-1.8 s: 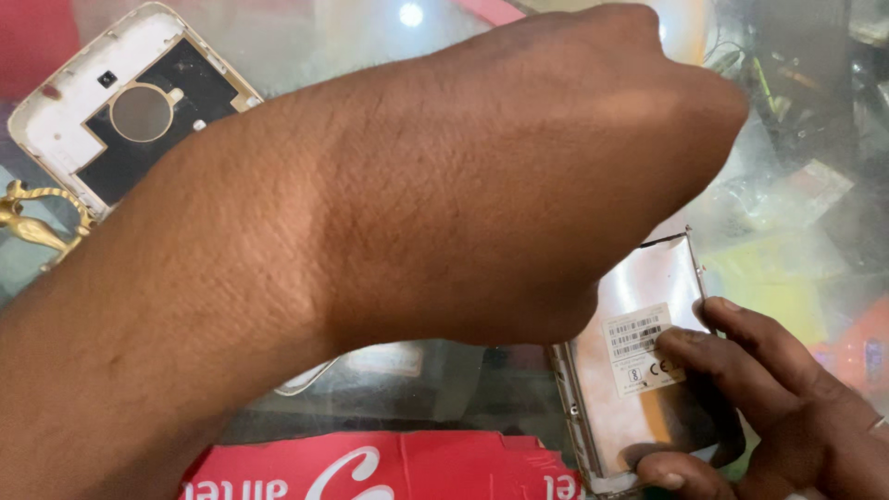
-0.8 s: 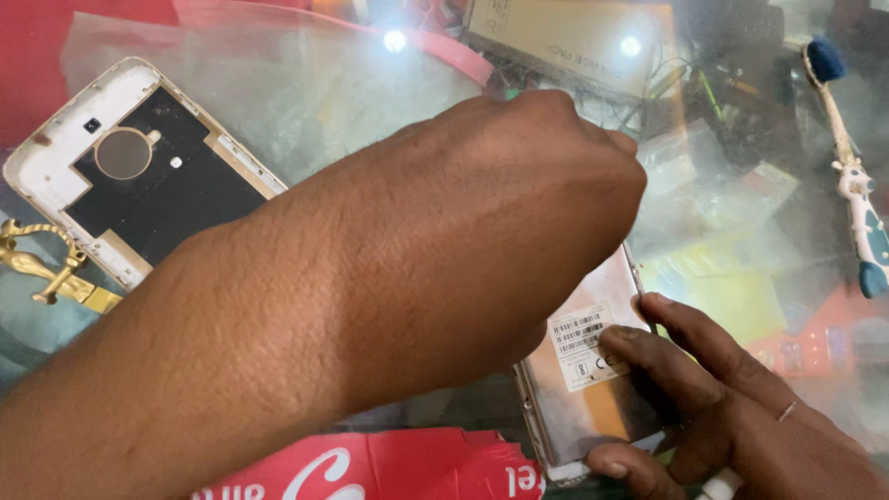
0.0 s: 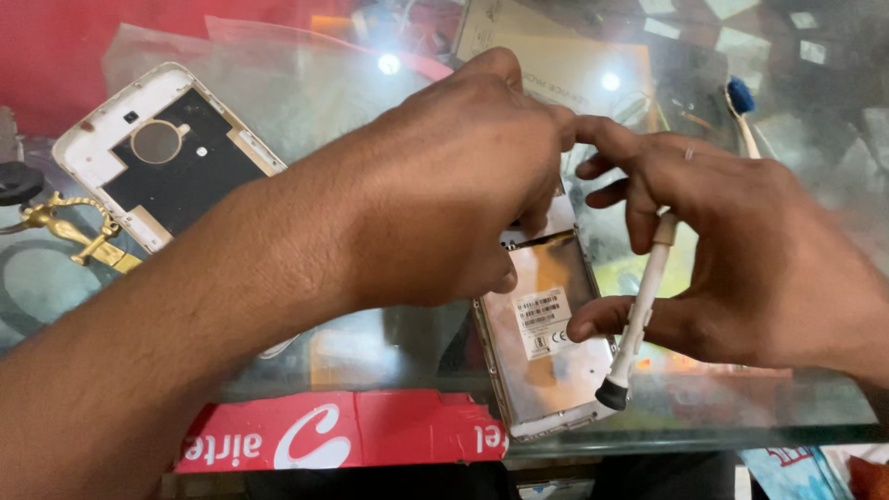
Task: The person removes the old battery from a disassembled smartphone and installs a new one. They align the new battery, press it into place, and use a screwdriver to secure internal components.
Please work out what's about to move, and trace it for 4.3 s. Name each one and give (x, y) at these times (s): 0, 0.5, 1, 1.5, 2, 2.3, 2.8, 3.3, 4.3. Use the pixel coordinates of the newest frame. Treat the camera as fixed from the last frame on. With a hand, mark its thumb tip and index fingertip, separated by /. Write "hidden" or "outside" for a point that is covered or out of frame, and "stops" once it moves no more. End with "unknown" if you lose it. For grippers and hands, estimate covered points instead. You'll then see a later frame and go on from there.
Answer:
opened smartphone body: (536, 294) (552, 284) (555, 278) (552, 283) (557, 292) (559, 310) (545, 344) hidden hidden
left hand: (487, 257)/(501, 233) (489, 219)/(537, 155) (507, 215)/(524, 214) (498, 223)/(500, 230) (481, 234)/(481, 235) (537, 248)/(524, 226) (535, 268)/(535, 233) (528, 294)/(542, 248) (534, 287)/(537, 238)
right hand: (600, 319)/(669, 242) (612, 382)/(568, 335) (611, 380)/(551, 324) (603, 387)/(566, 351) (615, 387)/(552, 335) (615, 389)/(549, 366) (611, 390)/(551, 369) (615, 398)/(559, 378) (602, 385)/(563, 366)

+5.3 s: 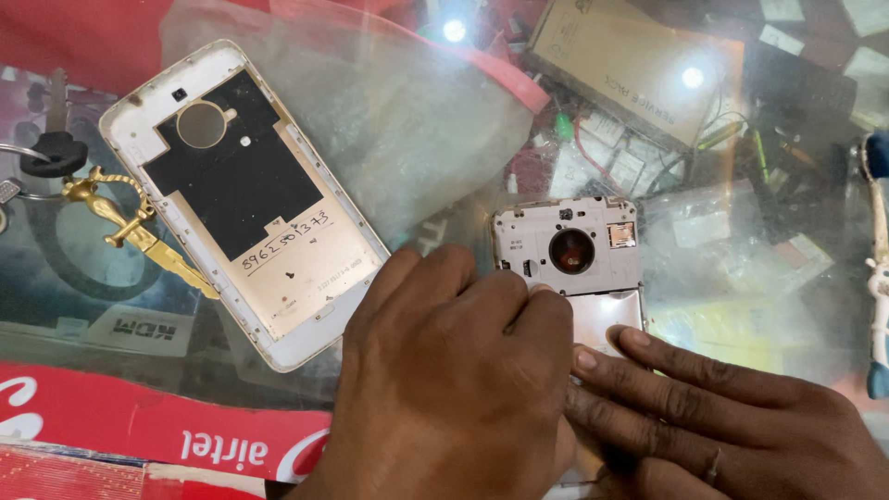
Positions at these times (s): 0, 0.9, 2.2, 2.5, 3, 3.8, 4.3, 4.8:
white precision screwdriver with black cap: hidden hidden hidden hidden hidden hidden outside (493, 176)
opened smartphone body: (581, 326) (586, 314) (587, 309) (586, 312) (581, 316) (582, 327) (587, 342) (605, 357)
left hand: (522, 383)/(515, 364) (521, 342)/(538, 286) (533, 354)/(560, 261) (538, 356)/(561, 268) (526, 325)/(550, 266) (522, 317)/(548, 256) (541, 325)/(555, 269) (577, 339)/(585, 262)
right hand: (636, 469)/(580, 388) (602, 455)/(568, 377) (618, 456)/(572, 406) (609, 455)/(578, 431) (598, 450)/(566, 420) (653, 464)/(632, 422) (813, 321)/(787, 290) (435, 183)/(432, 169)

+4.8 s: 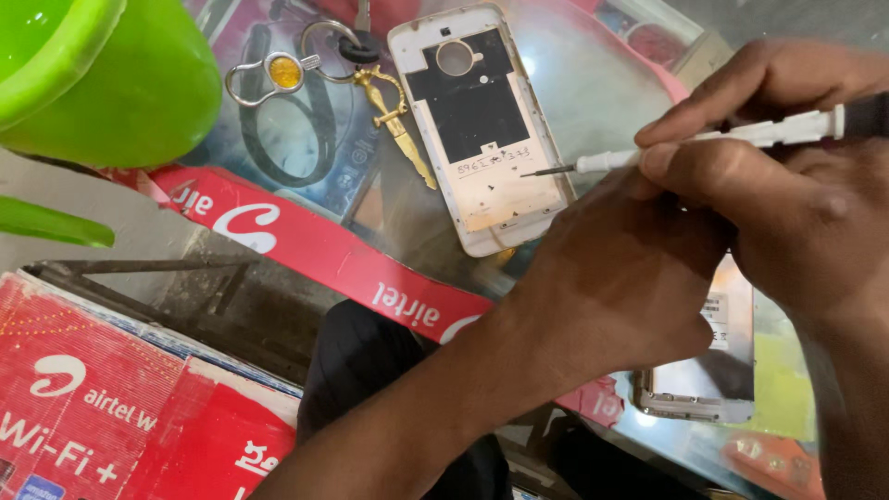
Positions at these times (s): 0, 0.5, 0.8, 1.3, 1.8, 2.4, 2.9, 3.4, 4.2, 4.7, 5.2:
white precision screwdriver with black cap: (708, 143) (644, 159) (644, 156) (703, 130) outside (882, 254) (882, 257) (881, 256) (877, 258) (870, 247) (877, 256)
opened smartphone body: (706, 326) (706, 339) (705, 339) (702, 320) (701, 308) stops
left hand: (684, 307)/(705, 249) (688, 316)/(678, 275) (690, 319)/(679, 279) (683, 299)/(694, 249) (657, 293)/(689, 243) (665, 297)/(698, 238) (665, 295)/(699, 233) (668, 297)/(702, 233) (665, 297)/(705, 231) (660, 292)/(700, 232) (661, 289)/(699, 230)
right hand: (658, 140)/(653, 131) (595, 173)/(592, 159) (593, 173)/(595, 158) (665, 134)/(656, 124) outside (854, 256)/(857, 260) (855, 252)/(855, 253) (848, 249)/(850, 264) (834, 255)/(838, 264) (817, 253)/(809, 267) (826, 257)/(822, 246)

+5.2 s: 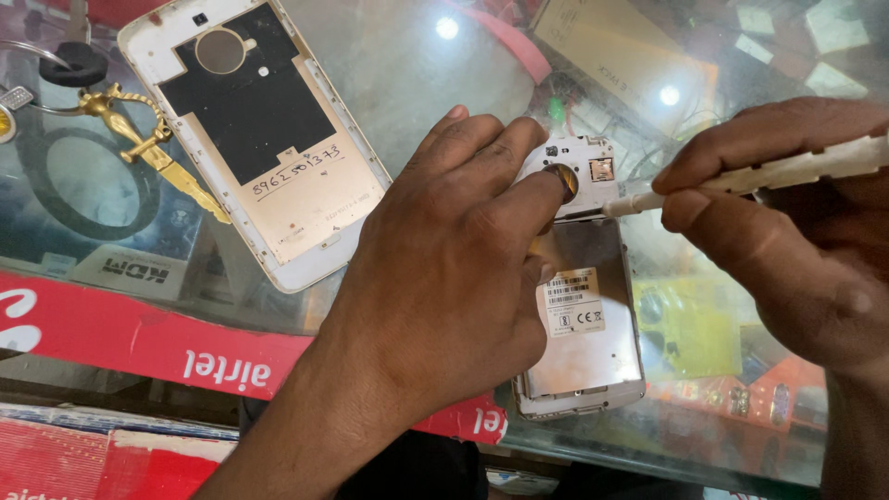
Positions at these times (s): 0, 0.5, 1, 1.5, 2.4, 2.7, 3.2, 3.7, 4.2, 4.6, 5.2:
white precision screwdriver with black cap: (736, 182) (734, 175) (718, 124) (678, 145) (675, 175) (681, 179) (697, 166) (674, 193) (689, 162) (683, 152) (805, 107)
left hand: (531, 264)/(552, 190) (524, 255)/(550, 190) (531, 266)/(549, 200) (528, 261)/(551, 197) (521, 264)/(532, 227) (520, 258)/(534, 223) (525, 265)/(534, 227) (505, 252)/(539, 224) (513, 256)/(517, 239) (516, 266)/(515, 252) (531, 264)/(516, 247)
right hand: (688, 192)/(684, 180) (642, 202)/(655, 176) (611, 168)/(639, 135) (594, 210)/(752, 28) (573, 233)/(597, 143) (583, 226)/(624, 166) (595, 211)/(644, 159) (609, 216)/(611, 184) (591, 208)/(796, 85) (628, 202)/(791, 95) (753, 126)/(763, 113)

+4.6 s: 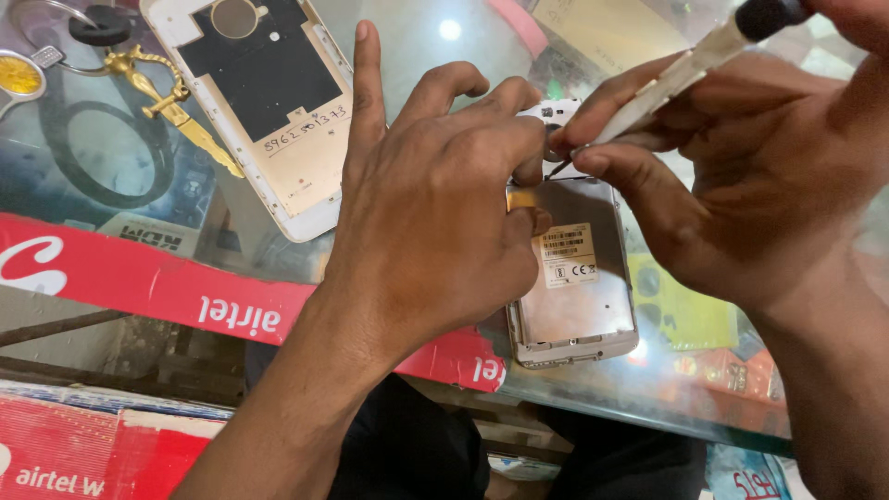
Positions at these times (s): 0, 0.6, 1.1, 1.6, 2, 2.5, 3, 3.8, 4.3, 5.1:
white precision screwdriver with black cap: (664, 87) (784, 59) (740, 68) (426, 41) (427, 49) (428, 44) outside (786, 58) (593, 72) (463, 82)
opened smartphone body: (565, 233) (565, 231) (569, 224) (581, 262) (584, 266) (581, 270) (566, 229) (582, 225) (582, 233) (581, 267)
left hand: (513, 221)/(511, 204) (527, 218)/(513, 198) (533, 222)/(544, 151) (559, 211)/(564, 162) (564, 214)/(554, 175) (566, 216)/(559, 151) (534, 212)/(535, 164) (553, 197)/(538, 163) (556, 217)/(567, 166) (565, 200)/(572, 140)
right hand: (617, 149)/(752, 12) (736, 80)/(746, 68) (684, 100)/(690, 78) (425, 30)/(423, 9) (427, 41)/(425, 23) (429, 27)/(424, 23) (815, 21)/(800, 22) (774, 133)/(770, 122) (634, 85)/(622, 47) (467, 78)/(460, 66)

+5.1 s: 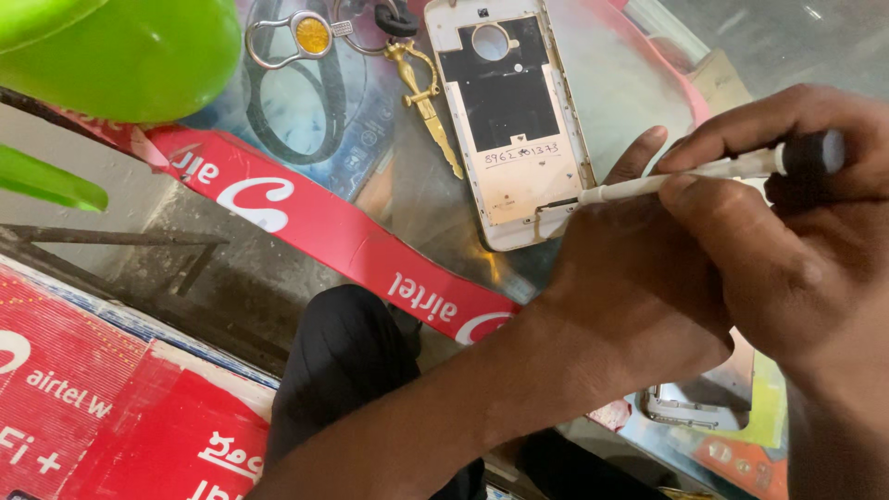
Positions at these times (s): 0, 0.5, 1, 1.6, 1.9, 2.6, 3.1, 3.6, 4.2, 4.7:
white precision screwdriver with black cap: (688, 178) (772, 155) outside (861, 300) (842, 292) (825, 301) (824, 304) (831, 307) (881, 255) (876, 240)
opened smartphone body: (708, 354) (711, 308) (707, 318) stops
left hand: (710, 291)/(730, 242) (688, 283)/(717, 248) (680, 294)/(690, 258) (682, 291)/(711, 208) (674, 293)/(698, 214) (663, 279)/(695, 222) (672, 284)/(688, 232) (666, 281)/(687, 237) (658, 277)/(683, 231) (658, 274)/(686, 223)
right hand: (693, 176)/(691, 165) (823, 174)/(807, 167) outside outside (875, 316)/(882, 314) (848, 319)/(852, 318) (844, 328)/(857, 317) (850, 328)/(860, 323) (885, 253)/(833, 251) (863, 236)/(838, 234)

